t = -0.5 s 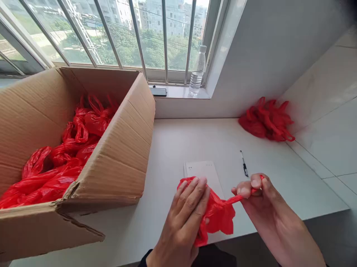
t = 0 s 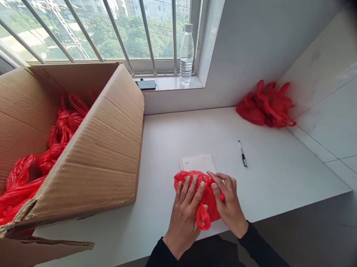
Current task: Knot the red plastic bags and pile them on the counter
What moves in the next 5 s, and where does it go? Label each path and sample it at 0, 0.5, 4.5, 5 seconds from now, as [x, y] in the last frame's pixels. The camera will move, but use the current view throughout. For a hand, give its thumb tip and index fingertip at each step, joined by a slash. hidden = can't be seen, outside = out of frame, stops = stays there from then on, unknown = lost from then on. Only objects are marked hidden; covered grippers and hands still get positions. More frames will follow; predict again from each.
red plastic bag: [250, 111] [250, 111] [244, 107] [240, 117]
left hand: [200, 203]/[204, 184] [191, 202]/[196, 183] unknown
right hand: [214, 187]/[209, 174] [202, 195]/[200, 178] [242, 117]/[245, 116] [241, 119]/[244, 118]

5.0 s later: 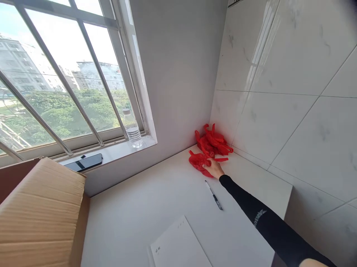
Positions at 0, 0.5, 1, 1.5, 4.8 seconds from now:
red plastic bag: [201, 162] [184, 244] outside outside outside
right hand: [204, 163]/[206, 160] [199, 242]/[194, 233] outside outside outside

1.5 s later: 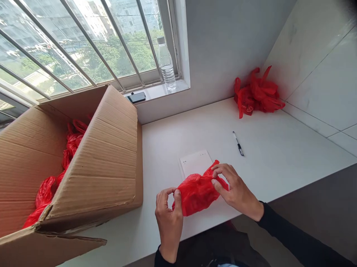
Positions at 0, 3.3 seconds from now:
red plastic bag: [196, 193] [201, 213]
left hand: [178, 192]/[178, 190] [184, 202]/[188, 203]
right hand: [214, 179]/[213, 178] [218, 191]/[203, 190]

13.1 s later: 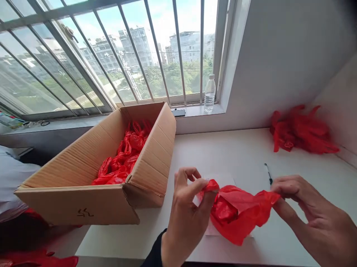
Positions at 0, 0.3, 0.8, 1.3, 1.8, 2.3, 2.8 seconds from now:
red plastic bag: [237, 211] [232, 207] [231, 210] [226, 208] [223, 209] [218, 209] [215, 216]
left hand: [213, 186]/[219, 196] [212, 170]/[216, 185] [232, 184]/[228, 205] [221, 204]/[227, 200] [210, 201]/[219, 197] [188, 216]/[194, 206] [212, 219]/[216, 200]
right hand: [272, 199]/[273, 199] [268, 180]/[263, 179] [241, 190]/[231, 185] [231, 187]/[217, 181] [231, 195]/[226, 195] [251, 194]/[248, 200] [221, 217]/[214, 196]

